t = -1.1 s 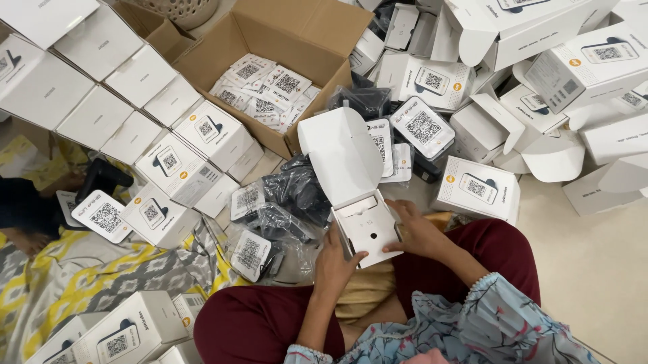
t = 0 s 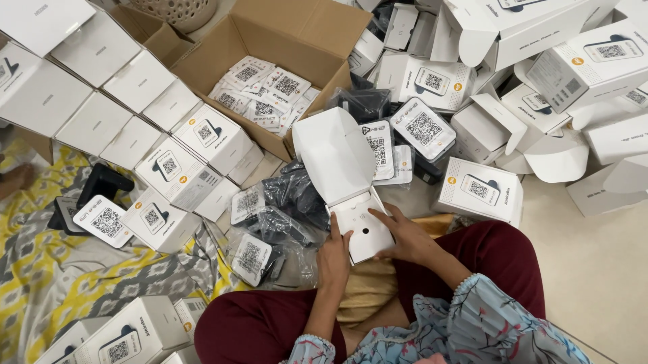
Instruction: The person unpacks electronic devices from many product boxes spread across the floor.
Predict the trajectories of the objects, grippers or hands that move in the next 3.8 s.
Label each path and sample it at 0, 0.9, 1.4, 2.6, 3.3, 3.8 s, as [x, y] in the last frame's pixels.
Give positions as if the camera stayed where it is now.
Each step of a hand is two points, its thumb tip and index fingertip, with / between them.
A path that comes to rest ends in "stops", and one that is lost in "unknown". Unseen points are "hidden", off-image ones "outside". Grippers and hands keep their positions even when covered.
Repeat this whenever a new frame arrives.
open white product box with insert: [350, 197] [343, 188] [346, 190] [364, 204] stops
black device in clear plastic bag: [310, 203] [310, 203] [310, 203] [310, 203] [319, 236] [335, 252]
left hand: [352, 232]/[330, 213] [341, 239]/[318, 210] [345, 232]/[331, 224] [316, 236]/[322, 230] [296, 203]/[304, 204] [346, 227]/[348, 208]
right hand: [378, 260]/[371, 209] [370, 223]/[377, 186] [377, 222]/[384, 191] [383, 248]/[399, 204] [314, 247]/[333, 198] [344, 231]/[338, 223]

